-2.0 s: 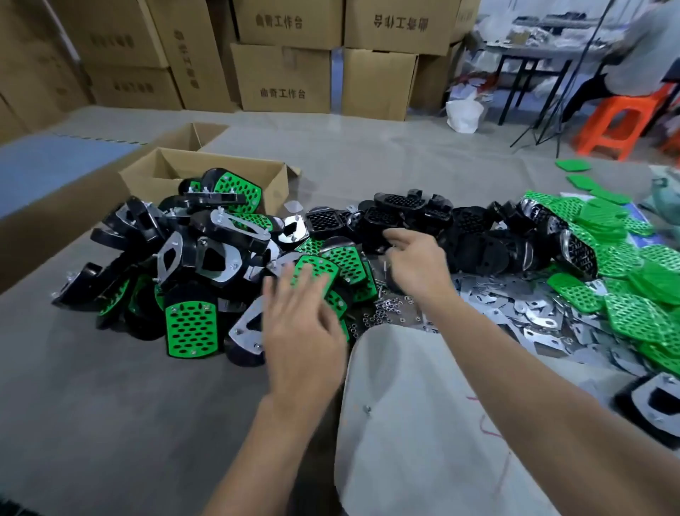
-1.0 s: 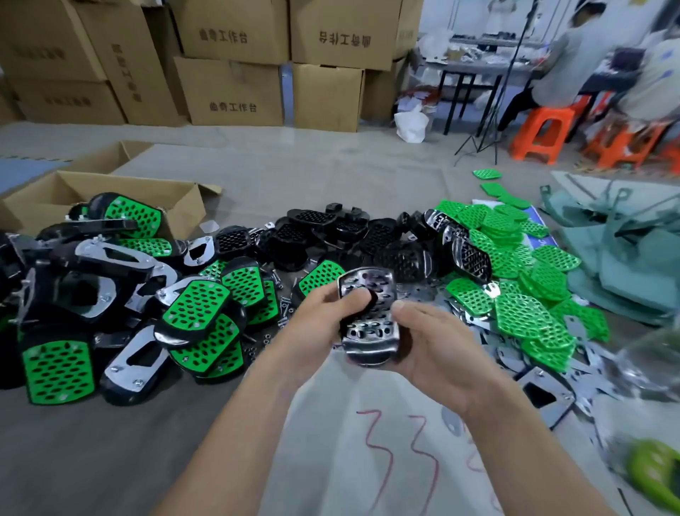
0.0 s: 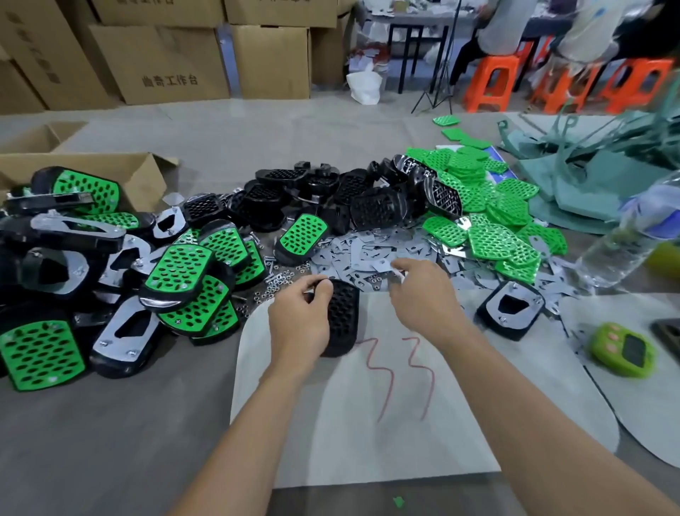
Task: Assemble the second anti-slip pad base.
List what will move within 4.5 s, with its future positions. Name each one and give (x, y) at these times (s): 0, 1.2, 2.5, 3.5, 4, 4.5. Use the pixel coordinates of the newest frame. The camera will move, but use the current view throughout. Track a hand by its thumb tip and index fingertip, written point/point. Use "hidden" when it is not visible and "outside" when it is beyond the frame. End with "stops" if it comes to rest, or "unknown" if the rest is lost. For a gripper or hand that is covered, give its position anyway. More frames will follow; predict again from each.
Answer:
black perforated pad base: (337, 317) (336, 233) stops
black perforated pad base: hidden (358, 176) (328, 202) (324, 313) (334, 314) (339, 307)
green perforated insert: hidden (420, 233) (379, 252) (370, 287) (354, 294) (372, 298)
left hand: (325, 281)/(332, 281) (351, 183)/(350, 159) (291, 226)/(330, 194) (329, 331)/(306, 272) (324, 340)/(292, 277) (328, 345)/(319, 287)
right hand: (397, 281)/(391, 268) (429, 239)/(418, 222) (392, 246)/(387, 250) (385, 299)/(378, 291) (370, 302)/(367, 298) (382, 314)/(381, 287)

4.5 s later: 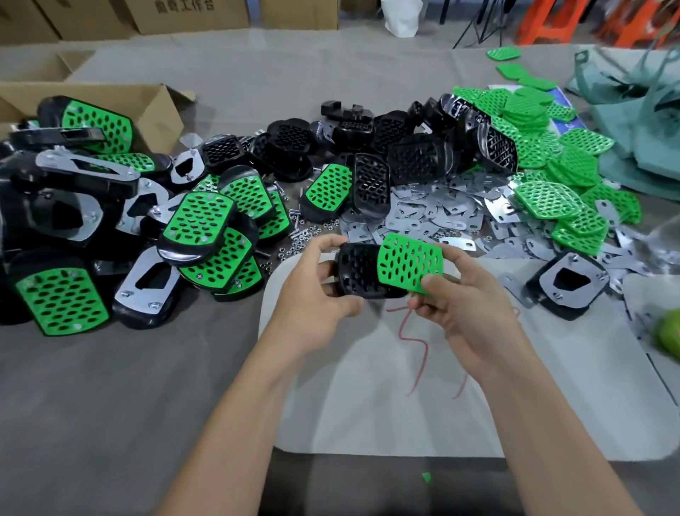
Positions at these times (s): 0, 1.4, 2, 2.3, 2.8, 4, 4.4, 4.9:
black perforated pad base: (372, 270) (371, 264) (376, 264) (376, 264) (380, 261) (397, 265) (396, 262) (389, 275)
green perforated insert: (409, 263) (384, 247) (411, 240) (400, 251) (428, 266) (393, 265) (396, 261) (384, 275)
left hand: (359, 311)/(351, 247) (334, 259)/(340, 235) (339, 265)/(344, 232) (343, 262)/(346, 231) (347, 262)/(350, 237) (356, 265)/(358, 234) (375, 265)/(361, 233) (371, 284)/(350, 246)
right hand: (420, 281)/(421, 251) (411, 255)/(398, 251) (429, 249)/(439, 228) (420, 235)/(430, 246) (413, 253)/(427, 222) (404, 249)/(449, 275) (420, 237)/(461, 277) (402, 250)/(442, 292)

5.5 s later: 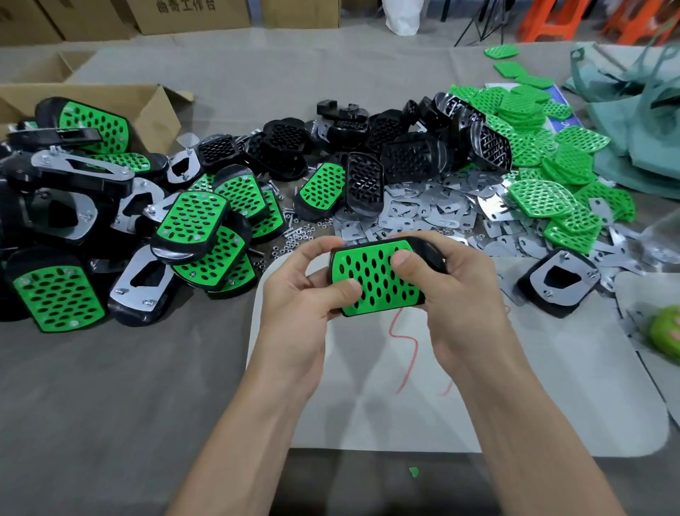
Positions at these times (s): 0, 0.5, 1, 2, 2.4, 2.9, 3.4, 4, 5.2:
black perforated pad base: (386, 276) (369, 274) (379, 286) (366, 262) (363, 271) (371, 258) (354, 245) (334, 275) (335, 261)
green perforated insert: (376, 277) (358, 276) (373, 292) (365, 272) (360, 278) (369, 263) (349, 247) hidden (330, 261)
left hand: (355, 287)/(350, 247) (335, 269)/(350, 256) (380, 267)/(381, 249) (364, 249)/(370, 232) (366, 255)/(361, 248) (360, 294)/(363, 266) (332, 263)/(338, 244) (297, 307)/(337, 287) (295, 248)/(318, 252)
right hand: (395, 255)/(387, 249) (377, 269)/(370, 248) (386, 286)/(372, 253) (369, 291)/(365, 247) (365, 328)/(355, 261) (367, 299)/(372, 254) (362, 245)/(353, 257) (295, 198)/(284, 199) (371, 229)/(369, 229)

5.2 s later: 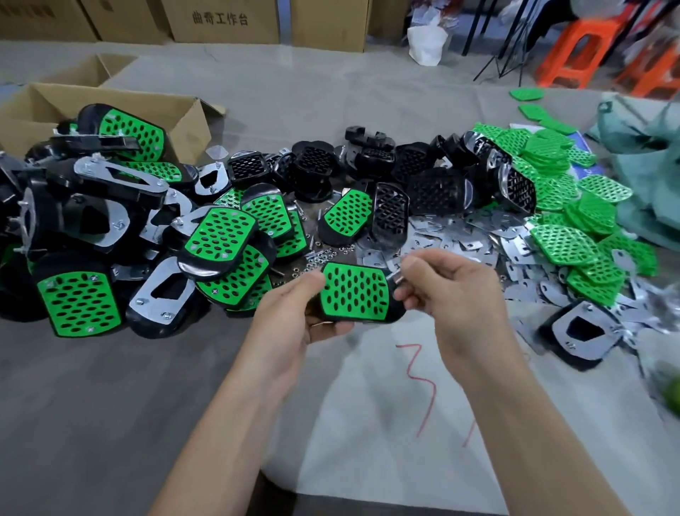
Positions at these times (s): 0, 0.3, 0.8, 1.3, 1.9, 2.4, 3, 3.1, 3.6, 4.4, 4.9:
black perforated pad base: (359, 293) (388, 301) (383, 299) (373, 269) (380, 289) (369, 312) (366, 314) (370, 312) (386, 314) (384, 351) (382, 357)
green perforated insert: (355, 291) (388, 301) (386, 298) (387, 293) (388, 288) (371, 305) (368, 307) (372, 305) (384, 314) (379, 342) (380, 347)
small silver screw: (394, 276) (388, 287) (379, 306) (383, 316) (380, 319) hidden hidden hidden hidden hidden hidden
left hand: (320, 275)/(343, 282) (365, 293)/(384, 280) (364, 295)/(372, 272) (374, 289)/(360, 255) (374, 290)/(381, 267) (354, 303)/(370, 311) (353, 305)/(367, 306) (360, 308)/(371, 307) (371, 313)/(377, 291) (369, 310)/(360, 313) (358, 308)/(356, 318)
right hand: (401, 265)/(399, 266) (396, 284)/(396, 283) (390, 303)/(381, 305) (379, 312)/(382, 313) (379, 317)/(381, 320) (356, 319)/(367, 322) (353, 324)/(363, 323) (355, 322)/(364, 322) (395, 299)/(391, 291) (388, 360)/(411, 349) (386, 364)/(394, 361)

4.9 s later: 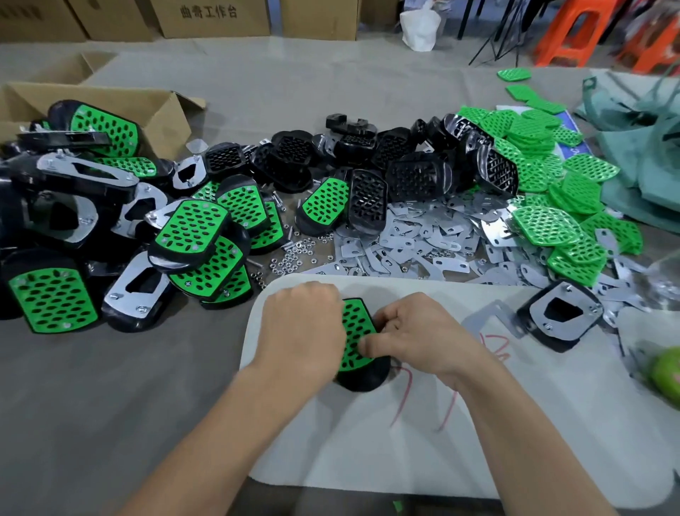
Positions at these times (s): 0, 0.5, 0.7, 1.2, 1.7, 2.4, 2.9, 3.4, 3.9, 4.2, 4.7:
black perforated pad base: (358, 344) (364, 345) (364, 344) (359, 329) (360, 329) (345, 317) (337, 324) (363, 306) (366, 306) (365, 301) (360, 302)
green perforated insert: (356, 334) (362, 338) (360, 336) (356, 321) (358, 322) (340, 312) (330, 318) (363, 297) (366, 297) (366, 294) (361, 294)
small silver screw: hidden hidden hidden (356, 288) (356, 290) (326, 298) (304, 304) (364, 271) (368, 271) (367, 269) (360, 267)
small silver screw: hidden hidden hidden hidden hidden (397, 310) (380, 307) (360, 307) (356, 326) (347, 327) (347, 323)
left hand: (333, 295)/(331, 305) (331, 311)/(329, 319) (337, 300)/(330, 309) (353, 301)/(362, 286) (362, 300)/(376, 290) (329, 292)/(342, 273) (340, 340)/(308, 312) (345, 340)/(343, 269) (340, 335)/(347, 287) (346, 334)/(351, 293) (347, 331)/(348, 295)
right hand: (362, 350)/(370, 347) (362, 348)/(373, 344) (361, 346)/(369, 340) (363, 332)/(364, 321) (368, 335)/(368, 323) (396, 297)/(393, 302) (385, 311)/(388, 309) (370, 316)/(367, 308) (370, 329)/(366, 326) (344, 326)/(344, 334) (343, 329)/(373, 284)

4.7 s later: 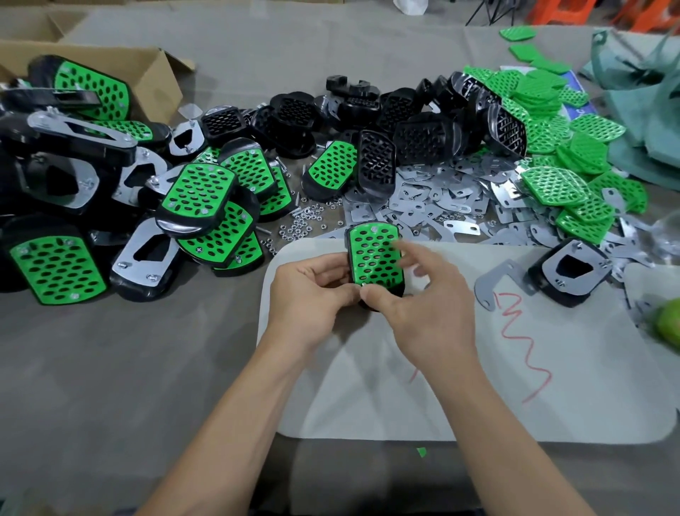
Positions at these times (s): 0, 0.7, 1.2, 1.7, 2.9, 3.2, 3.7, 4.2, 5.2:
black perforated pad base: (375, 264) (383, 272) (370, 265) (331, 245) (336, 247) (337, 248) (338, 249) (340, 248) (358, 242)
green perforated insert: (375, 255) (384, 266) (371, 261) (329, 238) (335, 239) (336, 240) (337, 240) (339, 241) (358, 243)
small silver screw: (374, 228) (384, 246) (371, 236) (316, 215) (329, 213) (330, 214) (331, 213) (334, 215) (359, 226)
left hand: (362, 294)/(362, 258) (367, 308)/(369, 264) (355, 291)/(357, 263) (327, 262)/(321, 241) (329, 267)/(335, 240) (327, 271)/(332, 240) (328, 269)/(332, 235) (328, 270)/(332, 233) (335, 262)/(343, 231)
right hand: (360, 290)/(388, 244) (366, 300)/(378, 237) (395, 275)/(373, 231) (303, 204)/(304, 199) (367, 263)/(368, 262) (361, 259)/(361, 266) (368, 265)/(365, 260) (366, 259)/(368, 268) (364, 266)/(356, 249)

